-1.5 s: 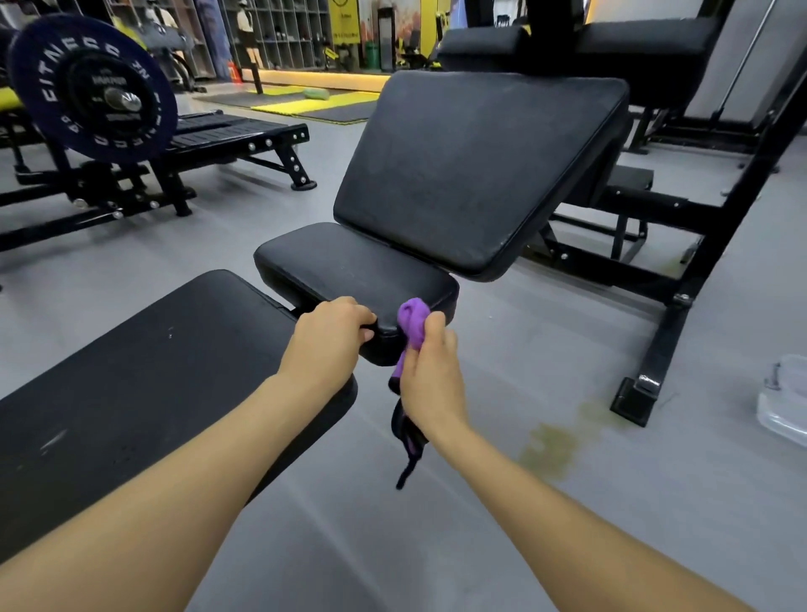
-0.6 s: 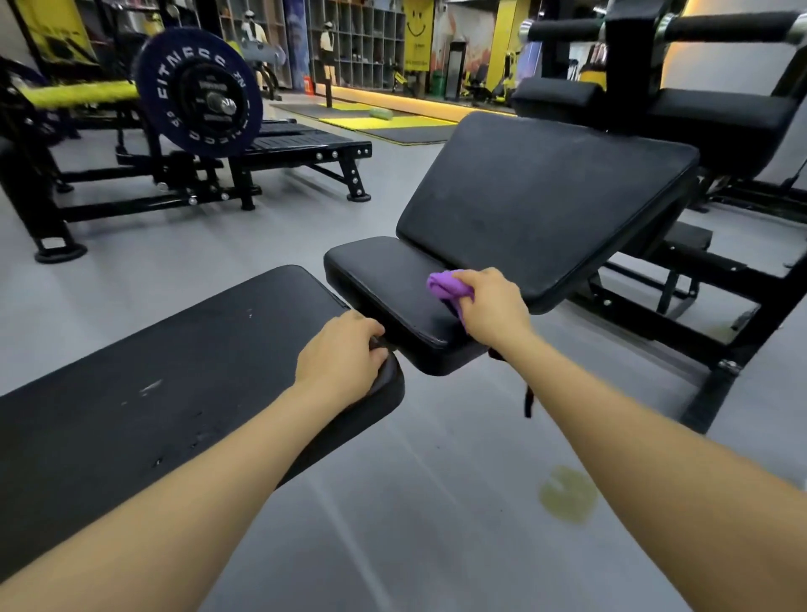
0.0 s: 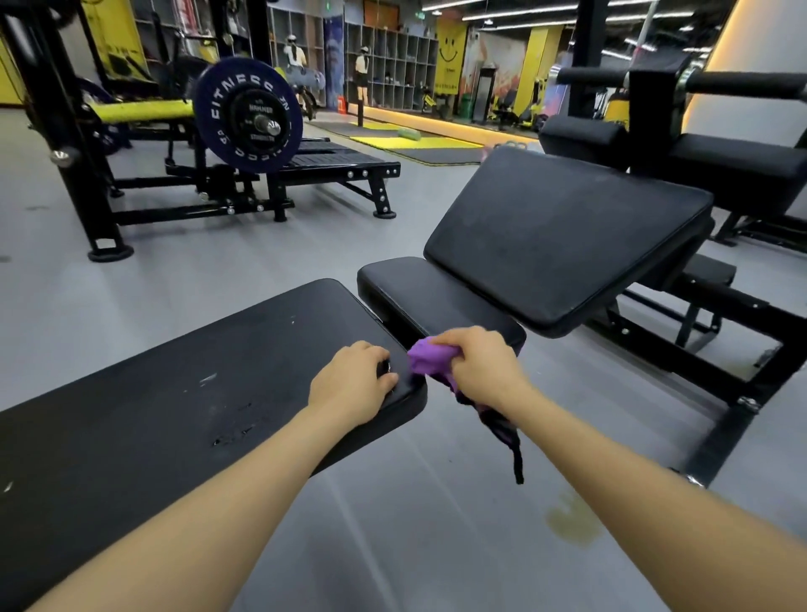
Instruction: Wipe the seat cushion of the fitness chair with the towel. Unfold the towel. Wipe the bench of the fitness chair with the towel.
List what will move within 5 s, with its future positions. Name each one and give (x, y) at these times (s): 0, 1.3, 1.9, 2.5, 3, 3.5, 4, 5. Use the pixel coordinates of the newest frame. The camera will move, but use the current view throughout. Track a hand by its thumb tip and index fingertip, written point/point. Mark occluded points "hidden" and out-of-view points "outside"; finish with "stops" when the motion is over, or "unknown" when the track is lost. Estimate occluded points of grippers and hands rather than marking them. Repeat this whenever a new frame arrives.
purple towel with black trim: (434, 360) (270, 271) (313, 259) (319, 361) (328, 344) (259, 283) (310, 334) (329, 286)
left hand: (395, 366)/(389, 354) (190, 284)/(201, 270) (284, 270)/(279, 255) (282, 366)/(264, 340) (284, 333)/(286, 331) (245, 286)/(246, 263) (318, 355)/(320, 315) (315, 298)/(322, 292)
right hand: (457, 360)/(426, 341) (308, 217)/(293, 225) (355, 201)/(364, 221) (359, 317)/(363, 313) (345, 329)/(328, 330) (335, 311)/(313, 306) (352, 327)/(352, 309) (353, 333)/(360, 315)

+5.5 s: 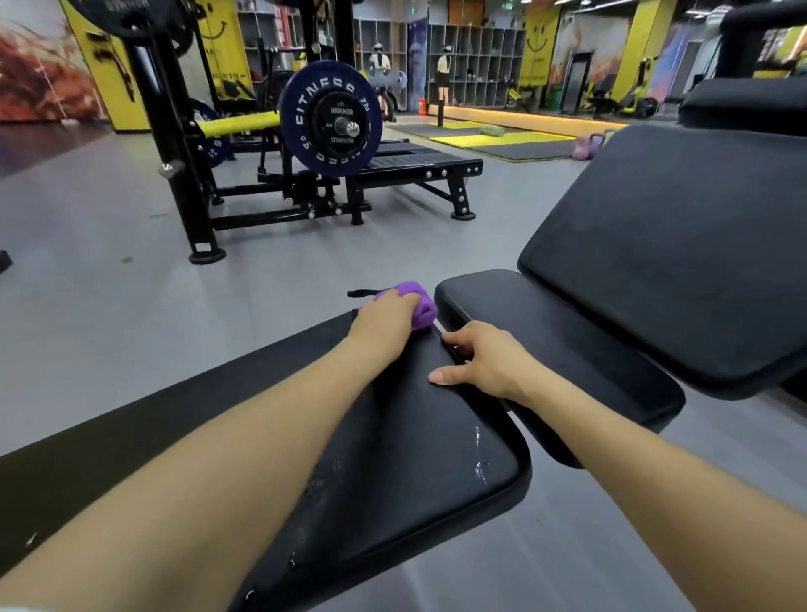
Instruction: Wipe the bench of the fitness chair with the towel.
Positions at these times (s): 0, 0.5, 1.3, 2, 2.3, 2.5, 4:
purple towel with black trim: (410, 304) (418, 306) (450, 358) (401, 304) (379, 352) (359, 319) (384, 327)
left hand: (397, 317)/(403, 310) (406, 317)/(409, 313) (432, 368)/(439, 365) (382, 317)/(394, 311) (354, 365)/(371, 354) (337, 329)/(357, 299) (378, 347)/(387, 321)
right hand: (426, 375)/(443, 349) (444, 381)/(456, 352) (469, 404)/(481, 378) (452, 376)/(452, 355) (447, 368)/(439, 357) (443, 374)/(440, 361) (450, 379)/(447, 358)

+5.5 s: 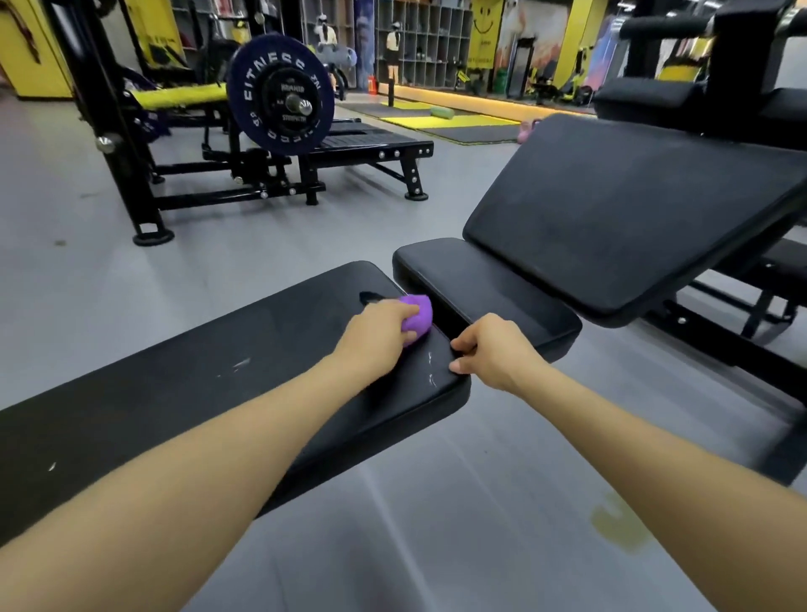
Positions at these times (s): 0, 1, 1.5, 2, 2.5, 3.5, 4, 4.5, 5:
purple towel with black trim: (414, 315) (438, 336) (440, 336) (449, 337) (437, 344) (384, 302) (364, 288) (363, 272) (339, 275)
left hand: (412, 329)/(414, 312) (434, 348)/(434, 326) (434, 347)/(433, 329) (444, 346)/(442, 329) (429, 360)/(435, 336) (377, 314)/(372, 311) (361, 301)/(353, 295) (355, 286)/(356, 291) (322, 290)/(332, 292)
right hand: (450, 364)/(452, 340) (467, 365)/(463, 344) (501, 343)/(483, 330) (495, 341)/(478, 328) (490, 334)/(474, 323) (431, 336)/(423, 317) (413, 310)/(405, 303) (402, 310)/(391, 303) (399, 310)/(388, 306)

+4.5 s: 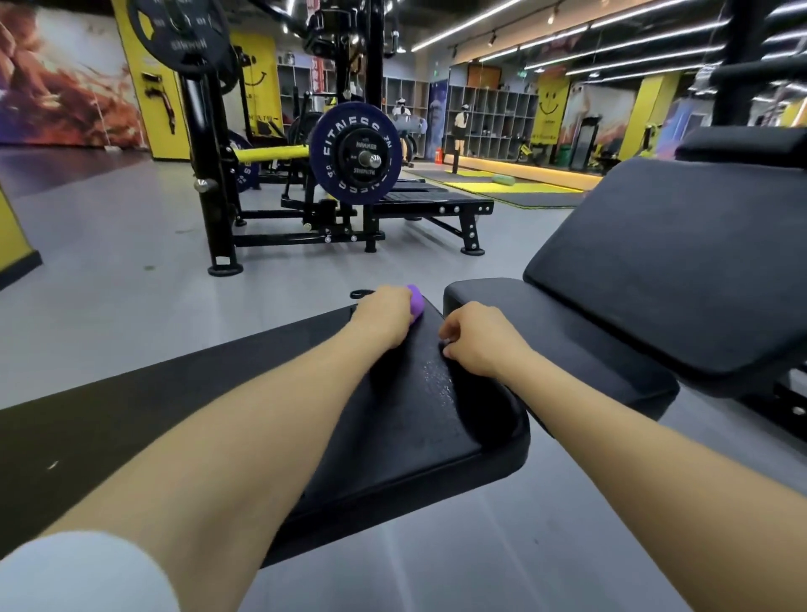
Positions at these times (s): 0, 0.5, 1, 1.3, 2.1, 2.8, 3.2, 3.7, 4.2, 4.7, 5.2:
purple towel with black trim: (411, 302) (385, 303) (359, 310) (333, 333) (343, 360) (389, 340) (409, 403) (475, 410) (460, 435) (385, 430) (377, 407)
left hand: (401, 316)/(402, 321) (366, 317)/(376, 320) (342, 321)/(350, 322) (314, 343)/(317, 345) (330, 363)/(344, 349) (370, 352)/(389, 332) (393, 412)/(421, 377) (455, 420)/(481, 392) (432, 446)/(471, 413) (361, 446)/(396, 406) (355, 421)/(387, 387)
right hand: (451, 346)/(439, 337) (448, 345)/(435, 340) (427, 348)/(415, 347) (422, 350)/(411, 350) (421, 350)/(404, 349) (456, 369)/(446, 362) (476, 388)/(457, 381) (543, 399)/(505, 391) (497, 407)/(465, 395) (447, 416)/(429, 397) (431, 413)/(415, 392)

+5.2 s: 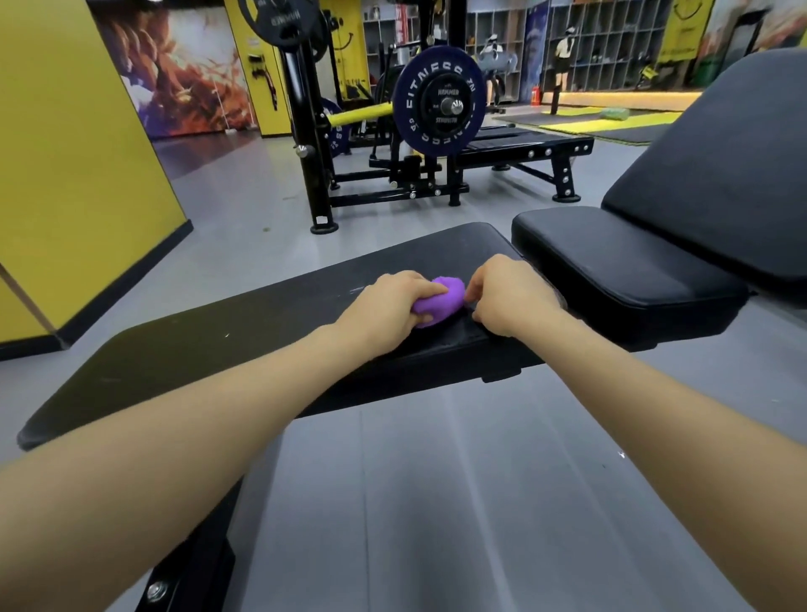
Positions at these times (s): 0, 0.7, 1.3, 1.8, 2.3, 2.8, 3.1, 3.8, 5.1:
purple towel with black trim: (438, 300) (398, 296) (401, 268) (365, 264) (352, 267) (349, 275) (361, 257) (363, 292) (384, 264)
left hand: (420, 309)/(447, 287) (390, 305)/(404, 279) (386, 277)/(399, 271) (353, 272)/(352, 269) (342, 271)/(341, 268) (336, 278)/(344, 271) (349, 264)/(358, 256) (354, 295)/(371, 274) (374, 273)/(382, 260)
right hand: (482, 305)/(470, 291) (450, 282)/(439, 275) (437, 274)/(425, 269) (415, 277)/(409, 268) (413, 277)/(401, 270) (409, 276)/(398, 271) (404, 278)/(397, 275) (398, 285)/(396, 278) (396, 292)/(405, 282)

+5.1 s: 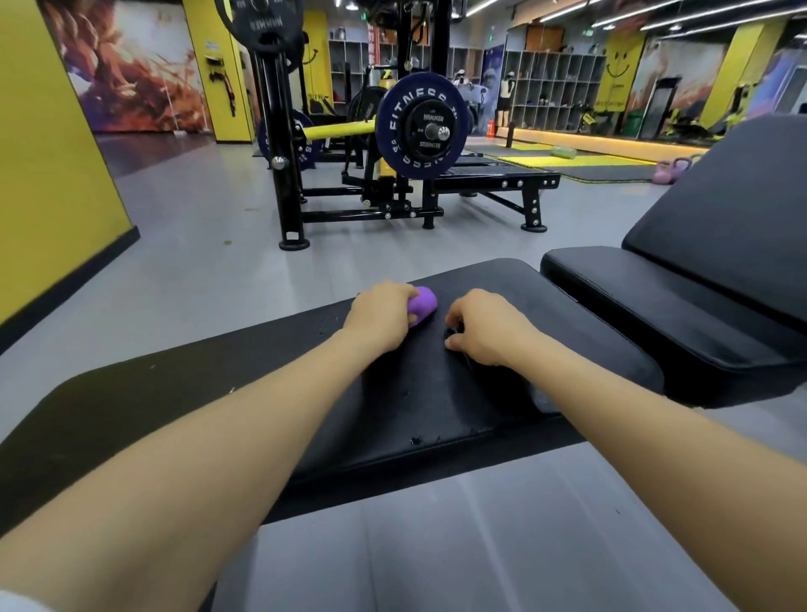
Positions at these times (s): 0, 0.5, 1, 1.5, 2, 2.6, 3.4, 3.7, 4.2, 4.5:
purple towel with black trim: (420, 304) (429, 312) (430, 322) (435, 341) (445, 353) (453, 398) (420, 441) (515, 406) (603, 392) (640, 424)
left hand: (411, 315)/(415, 299) (418, 324)/(419, 309) (423, 331)/(425, 308) (428, 349)/(431, 319) (438, 364)/(444, 330) (448, 411)/(458, 371) (401, 466)/(438, 425) (496, 430)/(514, 395) (606, 414)/(588, 363) (640, 475)/(641, 427)
right hand: (444, 340)/(449, 327) (459, 349)/(465, 337) (474, 352)/(469, 342) (477, 360)/(476, 347) (481, 362)/(476, 352) (496, 363)/(490, 353) (509, 368)/(499, 347) (536, 366)/(512, 347) (617, 378)/(570, 375) (618, 422)/(614, 374)

